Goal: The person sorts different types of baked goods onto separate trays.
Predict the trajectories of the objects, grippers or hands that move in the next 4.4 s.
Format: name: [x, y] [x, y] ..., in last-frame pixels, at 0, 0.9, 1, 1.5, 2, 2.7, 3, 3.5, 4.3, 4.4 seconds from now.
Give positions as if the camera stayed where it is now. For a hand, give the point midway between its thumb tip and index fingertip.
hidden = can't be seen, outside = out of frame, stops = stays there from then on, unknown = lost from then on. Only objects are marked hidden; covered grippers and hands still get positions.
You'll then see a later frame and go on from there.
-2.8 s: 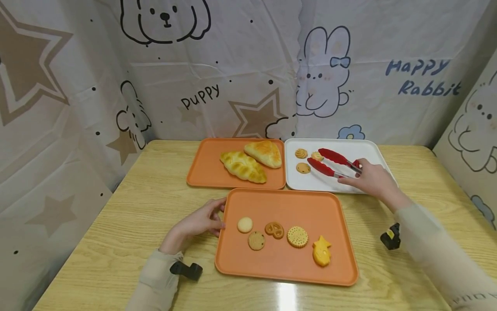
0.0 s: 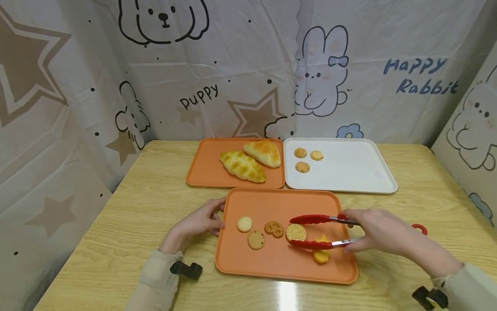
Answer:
red-tipped metal tongs: [328, 232] [340, 200] [342, 198] [346, 182] [347, 174] [347, 173] [345, 175] [336, 192] [315, 221] [313, 223]
round dotted cracker: [296, 232] [309, 198] [311, 195] [318, 177] [322, 169] stops
right hand: [338, 233] [349, 206] [351, 202] [354, 188] [352, 181] [353, 179] [351, 181] [342, 199] [323, 222] [321, 225]

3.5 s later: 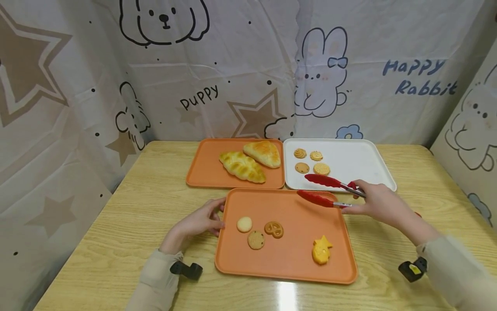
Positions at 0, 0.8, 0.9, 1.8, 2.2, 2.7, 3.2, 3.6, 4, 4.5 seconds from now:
red-tipped metal tongs: [335, 193] [315, 221] [313, 224] [311, 222] [319, 210] [334, 196] [351, 181] [357, 174] [362, 169] [359, 165]
brown pretzel-shaped cookie: [274, 229] [274, 229] [274, 229] [274, 221] [283, 206] [297, 188] [319, 171] [327, 162] [335, 159] [335, 155]
right hand: [342, 200] [322, 223] [320, 225] [319, 224] [327, 214] [341, 203] [357, 189] [364, 180] [368, 176] [364, 176]

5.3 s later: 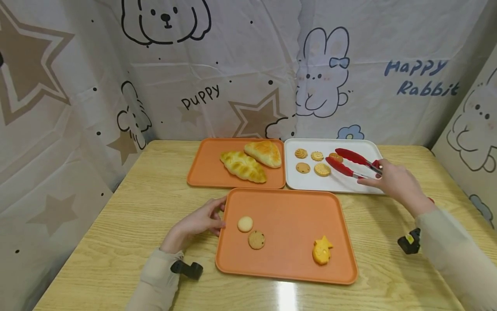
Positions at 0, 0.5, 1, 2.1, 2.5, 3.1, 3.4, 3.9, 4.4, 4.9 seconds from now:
red-tipped metal tongs: [357, 167] [342, 175] [317, 189] [280, 220] [277, 219] [284, 216] [295, 209] [317, 197] [340, 192] [359, 186]
plain pale round cookie: [245, 224] [245, 224] [245, 224] [245, 224] [245, 224] [251, 217] [263, 206] [284, 193] [307, 184] [327, 176]
right hand: [363, 176] [349, 181] [324, 194] [289, 220] [286, 221] [292, 216] [303, 211] [325, 202] [347, 198] [365, 192]

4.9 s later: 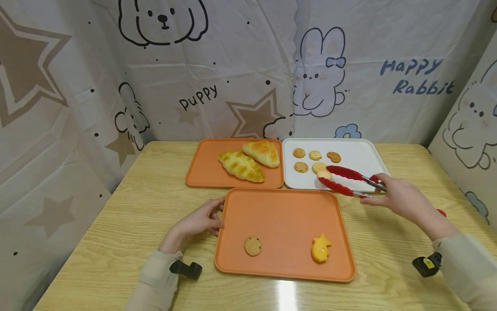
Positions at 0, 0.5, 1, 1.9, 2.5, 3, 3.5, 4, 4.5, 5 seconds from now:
red-tipped metal tongs: [356, 185] [366, 181] [368, 181] [328, 206] [301, 236] [289, 240] [291, 240] [311, 217] [343, 197] [363, 183]
plain pale round cookie: [325, 175] [337, 172] stops
chocolate chip cookie: [252, 246] [252, 246] [252, 246] [252, 246] [252, 246] [252, 246] [255, 247] [273, 216] [305, 190] [328, 173]
right hand: [362, 191] [372, 190] [375, 188] [334, 210] [310, 234] [297, 238] [300, 239] [319, 219] [350, 202] [370, 190]

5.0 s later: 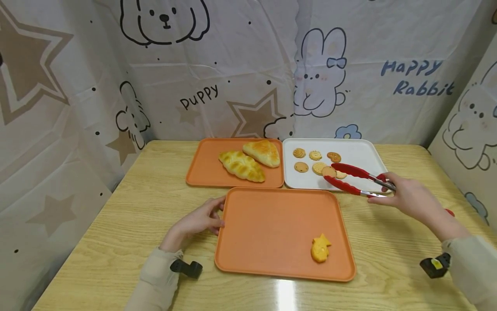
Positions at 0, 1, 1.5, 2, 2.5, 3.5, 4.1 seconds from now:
red-tipped metal tongs: [363, 183] [375, 172] [373, 171] [370, 181] [369, 213] [364, 252] [372, 226]
chocolate chip cookie: [328, 173] [352, 159] stops
yellow fish-shaped pastry: [320, 249] [320, 249] [320, 249] [320, 249] [320, 249] [321, 248] [331, 218]
right hand: [370, 191] [380, 181] [376, 179] [376, 188] [377, 222] [373, 255] [379, 232]

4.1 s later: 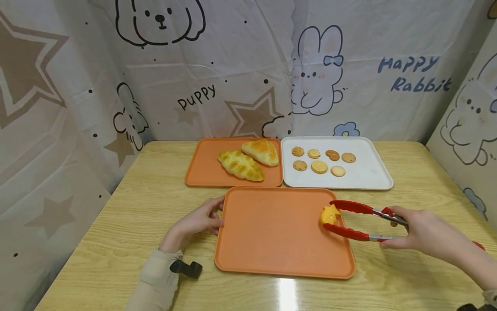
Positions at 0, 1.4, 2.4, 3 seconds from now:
red-tipped metal tongs: [370, 224] [389, 182] [404, 233] [408, 242]
yellow fish-shaped pastry: [329, 216] [361, 171] stops
right hand: [378, 229] [395, 195] [410, 242] [418, 243]

